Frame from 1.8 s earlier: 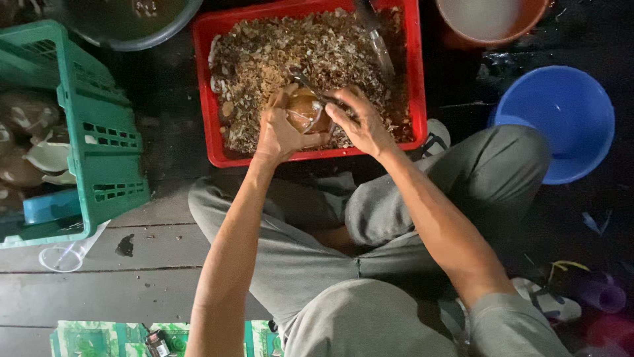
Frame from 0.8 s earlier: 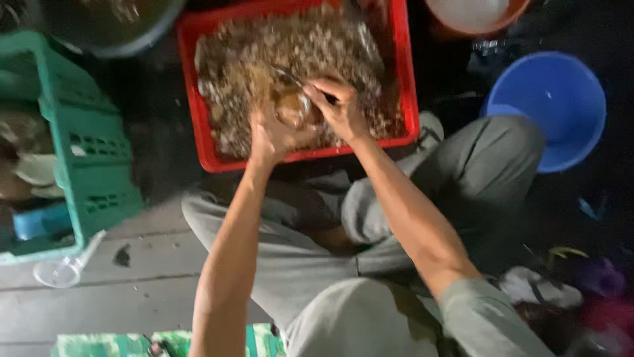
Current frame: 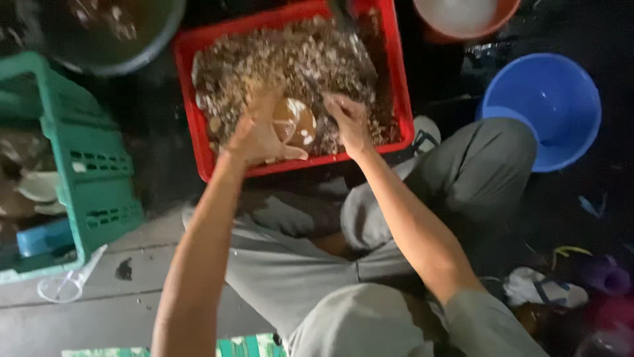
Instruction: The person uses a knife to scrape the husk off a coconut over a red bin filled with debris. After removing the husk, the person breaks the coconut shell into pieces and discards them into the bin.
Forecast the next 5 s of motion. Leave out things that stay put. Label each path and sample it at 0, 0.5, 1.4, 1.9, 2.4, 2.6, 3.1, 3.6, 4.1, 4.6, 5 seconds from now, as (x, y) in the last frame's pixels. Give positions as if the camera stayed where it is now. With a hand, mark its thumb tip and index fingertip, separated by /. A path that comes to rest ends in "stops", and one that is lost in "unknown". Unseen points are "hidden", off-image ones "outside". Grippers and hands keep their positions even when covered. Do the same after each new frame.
brown and white coconut: (292, 123) (291, 116) (297, 110) (291, 106) (295, 106) (295, 112) (298, 111) (295, 108) (298, 112) (291, 117) (290, 115)
small dark peeling knife: (319, 93) (274, 108) (311, 94) (310, 89) (313, 89) (329, 87) (294, 92) (306, 90) (307, 85) (314, 93) (331, 86)
left hand: (308, 158)/(285, 79) (319, 126)/(295, 91) (310, 132)/(265, 92) (297, 114)/(267, 86) (310, 120)/(260, 74) (312, 143)/(282, 70) (317, 131)/(281, 82) (314, 123)/(271, 73) (319, 132)/(278, 82) (313, 134)/(257, 75) (312, 131)/(254, 82)
right hand: (331, 102)/(325, 96) (290, 110)/(289, 100) (305, 99)/(300, 92) (304, 94)/(300, 83) (315, 98)/(310, 84) (335, 84)/(329, 78) (297, 95)/(297, 104) (305, 98)/(301, 96) (303, 90)/(298, 82) (321, 100)/(319, 95) (339, 92)/(335, 82)

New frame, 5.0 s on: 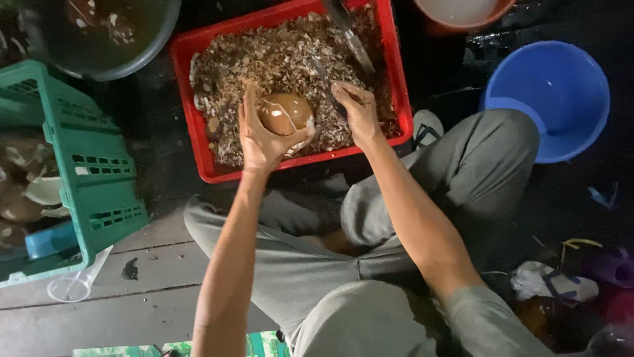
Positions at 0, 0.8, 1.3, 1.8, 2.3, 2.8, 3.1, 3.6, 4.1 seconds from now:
brown and white coconut: (287, 116) (290, 112) (285, 112) (288, 116) (285, 119) (288, 110) (285, 104) (286, 109) (291, 103)
small dark peeling knife: (329, 85) (277, 90) (274, 105) (317, 91) (274, 114) (279, 108) (281, 84) (296, 92) (303, 82)
left hand: (310, 131)/(250, 84) (315, 126)/(275, 91) (308, 120)/(285, 93) (315, 137)/(254, 75) (315, 126)/(280, 86) (314, 121)/(284, 92) (311, 115)/(281, 87) (307, 119)/(267, 85) (315, 124)/(273, 82)
right hand: (337, 91)/(333, 81) (283, 100)/(284, 99) (286, 107)/(292, 109) (317, 88)/(313, 86) (289, 113)/(289, 104) (294, 106)/(295, 102) (296, 99)/(293, 87) (302, 106)/(299, 93) (298, 98)/(299, 93)

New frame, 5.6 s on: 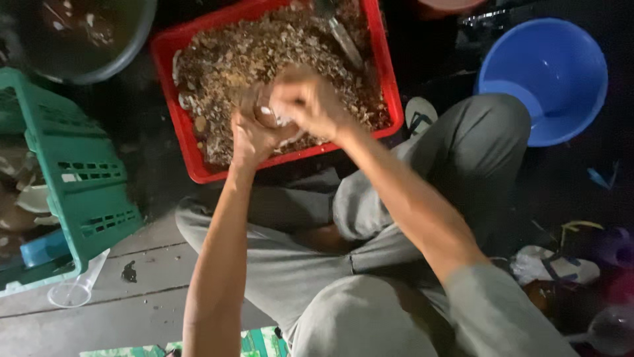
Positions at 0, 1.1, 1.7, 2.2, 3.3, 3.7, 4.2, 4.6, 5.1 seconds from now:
brown and white coconut: (274, 111) (292, 115) (287, 105) (288, 111) (288, 108) (295, 115) (292, 109) (291, 111) (287, 115)
small dark peeling knife: (272, 96) (315, 90) (288, 85) (304, 83) (306, 95) (316, 93) (321, 91) (334, 78) (280, 86)
left hand: (300, 119)/(275, 86) (311, 130)/(270, 85) (307, 119)/(278, 93) (308, 129)/(270, 88) (306, 133)/(266, 90) (315, 133)/(280, 95) (312, 123)/(260, 86) (307, 140)/(275, 78) (311, 136)/(268, 87)
right hand: (279, 104)/(282, 105) (314, 93)/(308, 85) (279, 102)/(280, 101) (309, 109)/(293, 94) (302, 97)/(299, 88) (306, 96)/(304, 84) (313, 97)/(313, 83) (341, 85)/(337, 76) (286, 92)/(286, 94)

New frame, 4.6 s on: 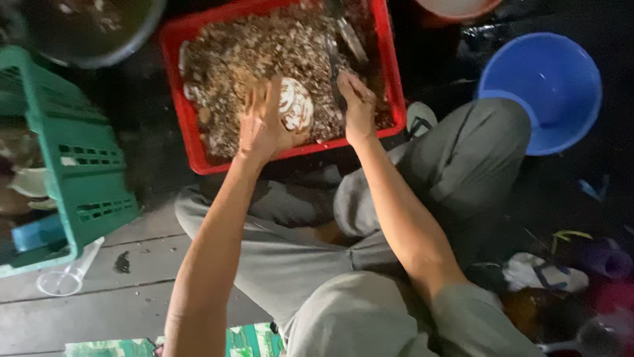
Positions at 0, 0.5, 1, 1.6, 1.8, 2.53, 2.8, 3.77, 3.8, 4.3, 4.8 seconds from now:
small dark peeling knife: (336, 74) (282, 79) (304, 89) (311, 85) (291, 83) (301, 93) (286, 84) (306, 74) (311, 79) (269, 102) (297, 78)
left hand: (306, 135)/(277, 71) (311, 131)/(270, 80) (312, 127)/(268, 85) (313, 123)/(265, 80) (310, 121)/(261, 85) (311, 123)/(272, 72) (309, 116)/(265, 74) (311, 117)/(260, 70) (313, 120)/(262, 69) (309, 130)/(280, 83) (307, 121)/(264, 78)
right hand: (342, 82)/(339, 72) (287, 86)/(287, 87) (301, 94)/(300, 85) (306, 90)/(303, 78) (297, 101)/(295, 90) (304, 101)/(302, 100) (297, 95)/(290, 83) (307, 90)/(303, 80) (310, 87)/(306, 78) (291, 102)/(291, 101) (291, 91)/(288, 87)

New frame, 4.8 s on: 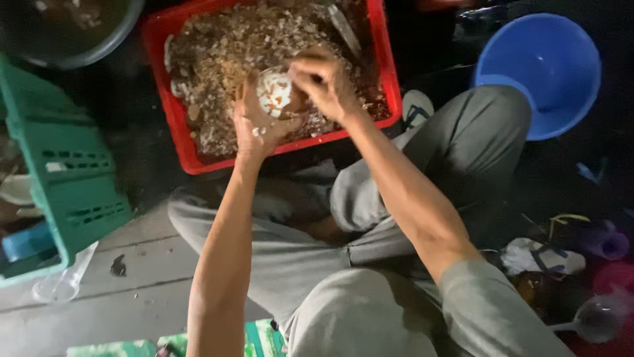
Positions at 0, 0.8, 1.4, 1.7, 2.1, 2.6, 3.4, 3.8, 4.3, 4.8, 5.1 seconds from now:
brown and white coconut: (279, 93) (278, 92) (268, 94) (271, 98) (283, 85) (274, 97) (267, 97) (265, 98) (260, 100) (278, 110) (278, 100)
small dark peeling knife: (293, 69) (291, 76) (276, 71) (304, 68) (276, 58) (297, 71) (253, 88) (241, 110) (256, 96) (269, 85) (257, 90)
left hand: (303, 114)/(259, 69) (293, 116)/(270, 106) (294, 111)/(232, 76) (299, 128)/(241, 63) (301, 108)/(247, 62) (300, 122)/(239, 78) (299, 119)/(257, 78) (294, 120)/(250, 77) (293, 119)/(264, 82) (296, 135)/(254, 77) (301, 129)/(265, 81)
right hand: (287, 83)/(284, 78) (285, 84)/(279, 73) (278, 83)/(273, 73) (305, 74)/(300, 68) (276, 73)/(278, 77) (301, 76)/(297, 69) (263, 96)/(263, 91) (257, 98)/(256, 92) (269, 96)/(275, 98) (272, 86)/(274, 87) (274, 84)/(278, 90)

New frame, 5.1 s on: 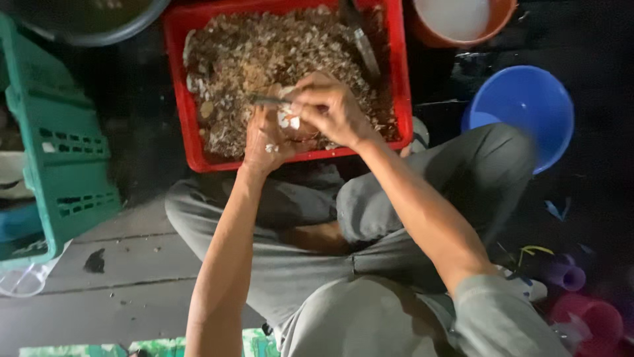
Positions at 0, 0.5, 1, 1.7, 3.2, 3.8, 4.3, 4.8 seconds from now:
brown and white coconut: (295, 112) (289, 106) (295, 110) (296, 107) (304, 99) (303, 109) (297, 106) (297, 103)
small dark peeling knife: (280, 101) (286, 98) (302, 87) (294, 90) (326, 81) (323, 97) (290, 85) (292, 87)
left hand: (315, 143)/(284, 93) (312, 134)/(274, 94) (319, 130)/(264, 91) (321, 129)/(279, 83) (325, 123)/(272, 81) (323, 134)/(286, 74) (318, 127)/(284, 79) (319, 126)/(281, 73)
right hand: (299, 98)/(300, 103) (290, 109)/(285, 102) (304, 94)/(300, 90) (294, 95)/(298, 101) (319, 91)/(316, 80) (326, 97)/(319, 90) (300, 92)/(297, 85) (298, 93)/(295, 95)

